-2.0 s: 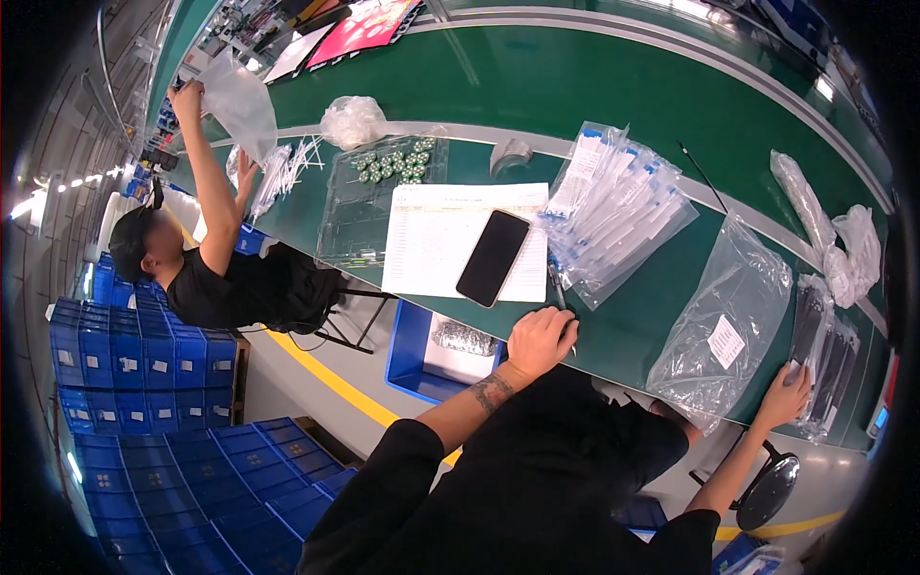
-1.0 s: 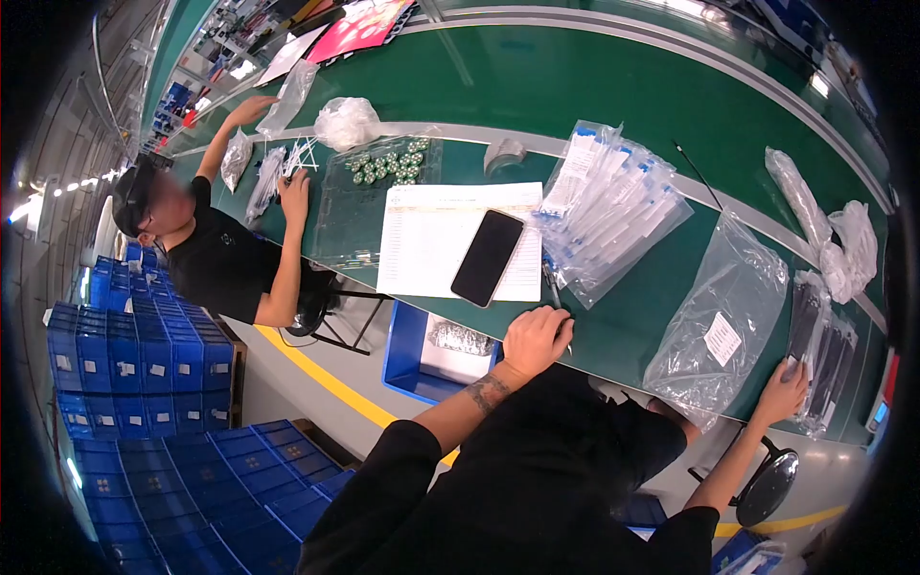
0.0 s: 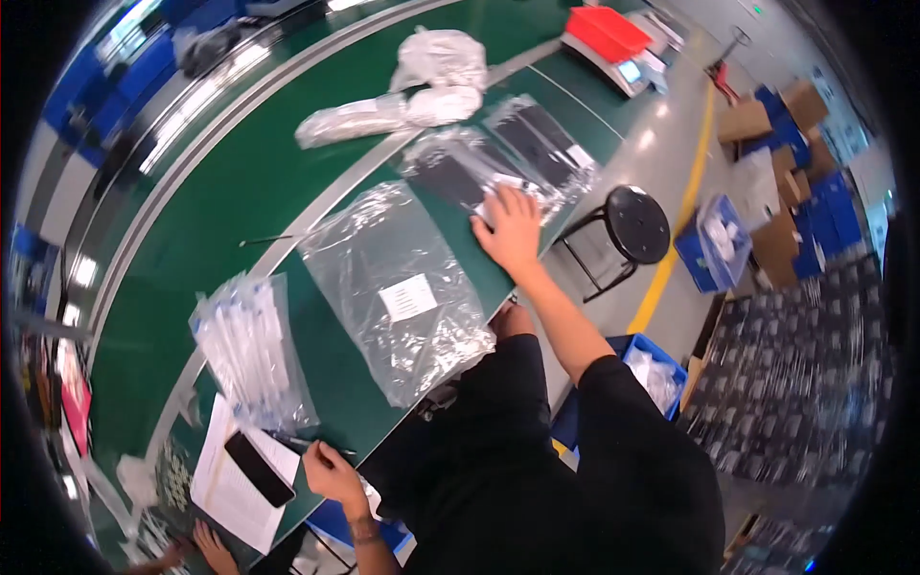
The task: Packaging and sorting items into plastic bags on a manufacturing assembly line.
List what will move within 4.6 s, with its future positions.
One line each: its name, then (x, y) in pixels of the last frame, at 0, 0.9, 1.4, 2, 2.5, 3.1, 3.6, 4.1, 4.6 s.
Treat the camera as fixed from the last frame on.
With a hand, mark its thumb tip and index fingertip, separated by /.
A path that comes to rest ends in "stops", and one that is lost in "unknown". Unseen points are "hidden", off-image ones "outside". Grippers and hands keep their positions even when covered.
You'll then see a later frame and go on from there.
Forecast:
bundle of bagged black cables: (467, 175) (480, 180) (471, 191) (461, 222) (367, 319) (376, 316) (374, 313) (369, 299) (312, 291)
bundle of bagged black cables: (543, 144) (543, 144) (543, 144) (543, 144) (543, 144) (541, 146) (537, 150) (426, 231) (357, 277)
left hand: (321, 444)/(318, 443) (324, 439)/(321, 439) (309, 441)/(303, 439) (340, 350)/(348, 332) (338, 317)/(345, 295) (353, 317)/(371, 300) (366, 318)/(377, 310) (387, 298)/(388, 283) (363, 304)/(344, 279)
right hand: (480, 219)/(492, 194) (499, 201)/(526, 156) (469, 212)/(496, 185) (457, 238)/(439, 206) (383, 327)/(385, 284) (538, 173)/(570, 143) (537, 171)/(544, 166) (457, 270)/(443, 210) (378, 332)/(357, 277)

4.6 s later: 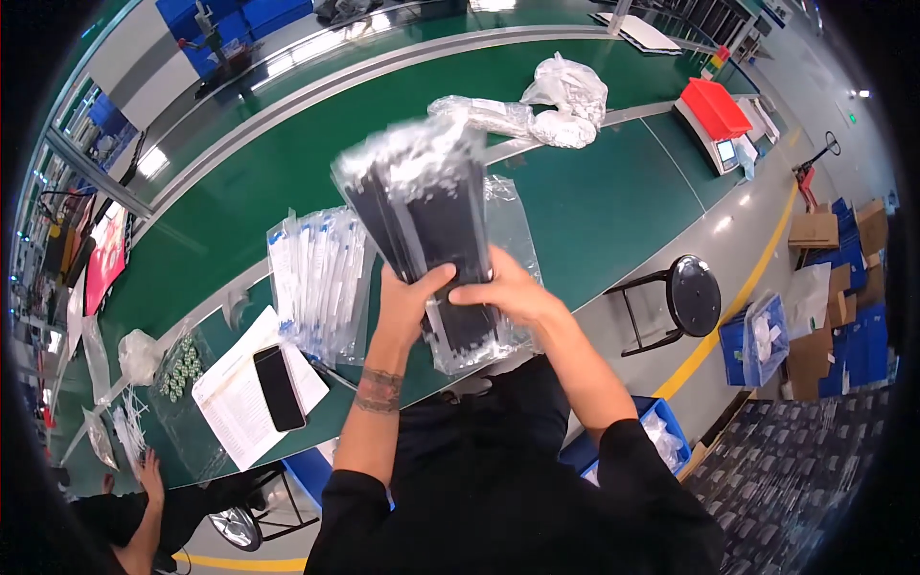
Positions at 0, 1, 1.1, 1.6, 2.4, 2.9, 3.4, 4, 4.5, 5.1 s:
bundle of bagged black cables: (417, 237) (618, 232) (628, 238) (659, 195) (602, 163) (614, 162) (605, 156) (606, 170) (581, 188) (545, 214)
large clear plastic bag with label: (503, 252) (477, 274) (475, 275) (500, 292) (436, 317) (416, 277) (432, 266) (455, 258) (427, 231) (395, 236)
left hand: (451, 267)/(437, 242) (445, 205)/(431, 179) (440, 210)/(433, 182) (463, 228)/(467, 218) (493, 225)/(501, 215) (541, 183)/(563, 190) (555, 181)/(567, 189) (559, 193)/(572, 202) (572, 227)/(559, 202) (524, 269)/(520, 260)
right hand: (455, 296)/(448, 245) (589, 258)/(594, 229) (612, 261)/(615, 234) (671, 202)/(656, 179) (591, 148)/(581, 141) (607, 143)/(593, 137) (608, 148)/(591, 141) (606, 162)/(586, 155) (592, 172)/(563, 164) (544, 223)/(523, 224)

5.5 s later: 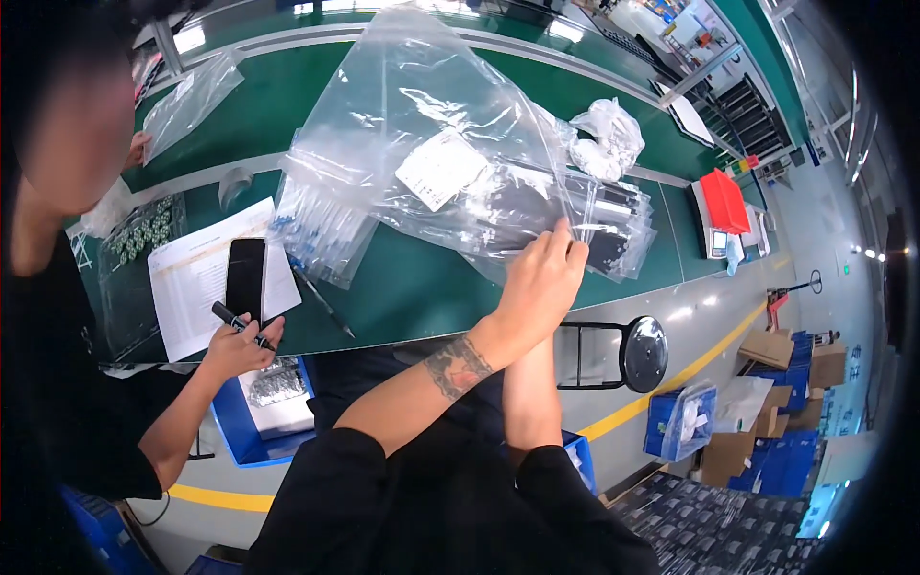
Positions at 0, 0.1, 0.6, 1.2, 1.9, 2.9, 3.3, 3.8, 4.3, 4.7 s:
bundle of bagged black cables: (553, 216) (553, 212) (553, 213) (583, 172) (411, 194) (420, 146) (424, 148) (464, 259) (460, 249) (460, 249)
large clear plastic bag with label: (431, 151) (431, 150) (439, 147) (498, 156) (418, 193) (423, 135) (454, 126) (465, 250) (452, 254) (452, 254)
left hand: (568, 267)/(571, 250) (570, 266)/(572, 249) (570, 264)/(572, 247) (526, 145)/(521, 150) (384, 107)/(383, 117) (356, 61)/(361, 68) (435, 7)/(438, 14) (529, 336)/(527, 329) (459, 307)/(445, 255) (454, 316)/(437, 264)
right hand: (521, 248)/(508, 239) (519, 246)/(512, 236) (527, 239)/(531, 230) (538, 162)/(540, 154) (479, 196)/(482, 161) (503, 90)/(492, 75) (567, 104)/(577, 72) (485, 326)/(482, 314) (413, 380)/(407, 370) (468, 353)/(461, 348)

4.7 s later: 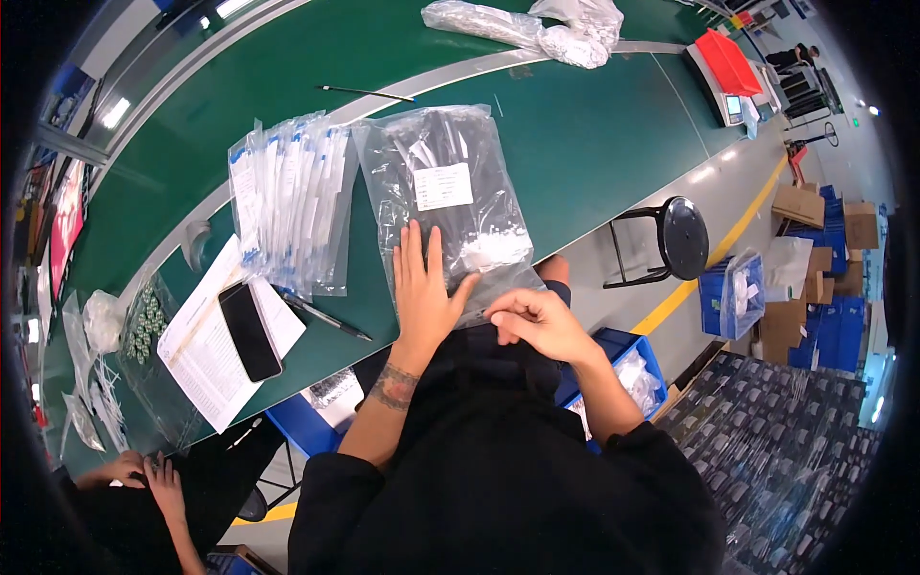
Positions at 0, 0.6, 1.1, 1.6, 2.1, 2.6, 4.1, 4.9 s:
bundle of bagged black cables: (453, 198) (453, 198) (453, 198) (453, 198) (462, 178) (528, 173) (508, 203) (493, 286)
large clear plastic bag with label: (447, 210) (446, 210) (450, 208) (474, 202) (465, 184) (534, 190) (498, 201) (471, 194)
left hand: (473, 276)/(433, 228) (461, 294)/(435, 256) (470, 326)/(462, 298) (492, 253)/(491, 244) (547, 278)/(544, 257) (496, 201)/(484, 188) (439, 152)/(453, 160) (376, 147)/(375, 148)
right hand: (498, 321)/(489, 315) (510, 221)/(523, 198) (512, 220)/(519, 196) (501, 302)/(494, 277) (479, 199)/(487, 182) (545, 202)/(538, 167) (517, 214)/(502, 206) (501, 296)/(486, 280)

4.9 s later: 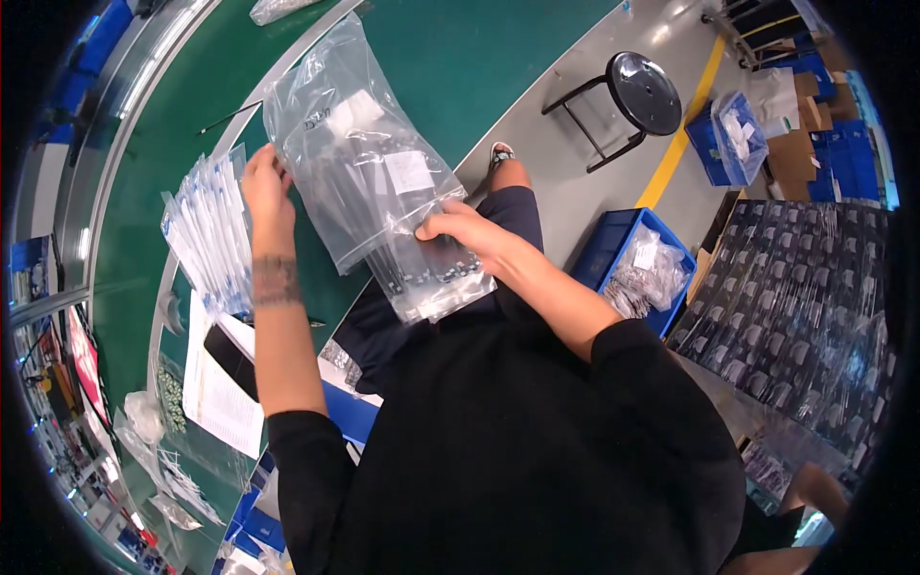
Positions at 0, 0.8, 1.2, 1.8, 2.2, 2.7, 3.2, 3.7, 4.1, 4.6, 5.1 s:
bundle of bagged black cables: (410, 223) (399, 213) (401, 196) (406, 185) (401, 178) (399, 171) (399, 174) (394, 125) (379, 88) outside outside
large clear plastic bag with label: (359, 144) (362, 146) (363, 135) (365, 125) (368, 119) (367, 116) (372, 129) (387, 116) (390, 102) outside outside
left hand: (263, 150)/(267, 150) (392, 251)/(389, 245) (414, 293)/(397, 259) (390, 240)/(379, 215) (360, 238)/(361, 210) (351, 196)/(370, 173) (350, 214)/(350, 187) (399, 234)/(398, 223) (399, 242)/(388, 219) (323, 352)/(315, 340) (225, 427)/(222, 425)
right hand: (421, 230)/(406, 220) (414, 205)/(405, 208) (415, 190)/(405, 188) (409, 163)/(394, 171) (408, 153)/(390, 161) (409, 146)/(386, 156) (398, 165)/(383, 175) (384, 154)/(385, 136) (380, 90)/(388, 60) (489, 223)/(477, 221) (336, 218)/(324, 213)

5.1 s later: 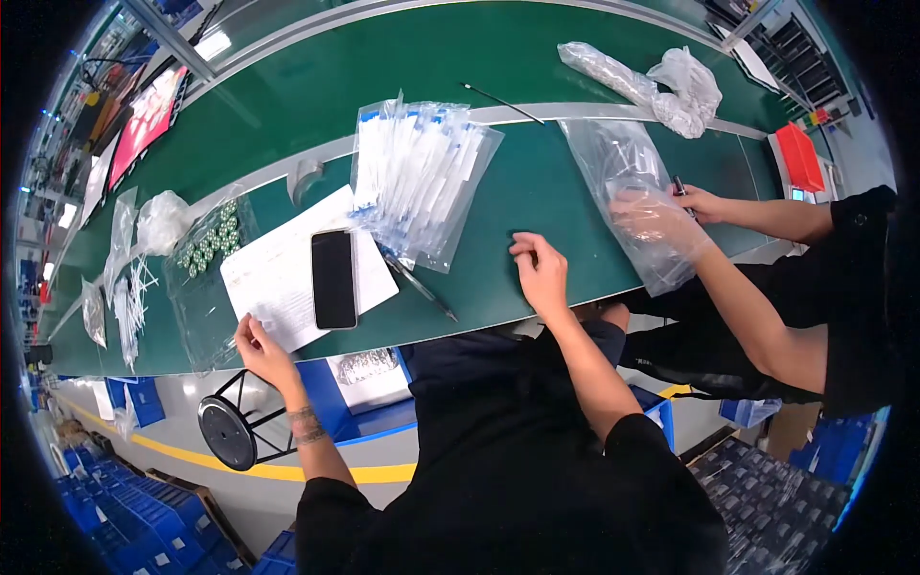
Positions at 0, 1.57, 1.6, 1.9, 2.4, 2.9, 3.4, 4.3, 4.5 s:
stack of bagged white cables with blue tips: (420, 180) (419, 161) (428, 160) (478, 156) (480, 214) (499, 246) (487, 252) (494, 259) (476, 268)
single packet of white cables with blue tips: hidden hidden hidden hidden hidden (495, 245) (549, 220) (563, 233) (545, 227)
left hand: (254, 321)/(249, 315) (377, 172)/(377, 158) (382, 167)/(379, 155) (400, 175)/(397, 168) (468, 216)/(496, 201) (477, 242)/(508, 215) (468, 250)/(493, 218) (469, 263)/(503, 229) (452, 265)/(481, 238)
right hand: (523, 254)/(517, 243) (402, 155)/(417, 158) (414, 152)/(424, 153) (476, 151)/(464, 143) (490, 277)/(498, 226) (523, 258)/(538, 233) (564, 245)/(559, 233) (586, 217)/(590, 198) (590, 229)/(601, 212)

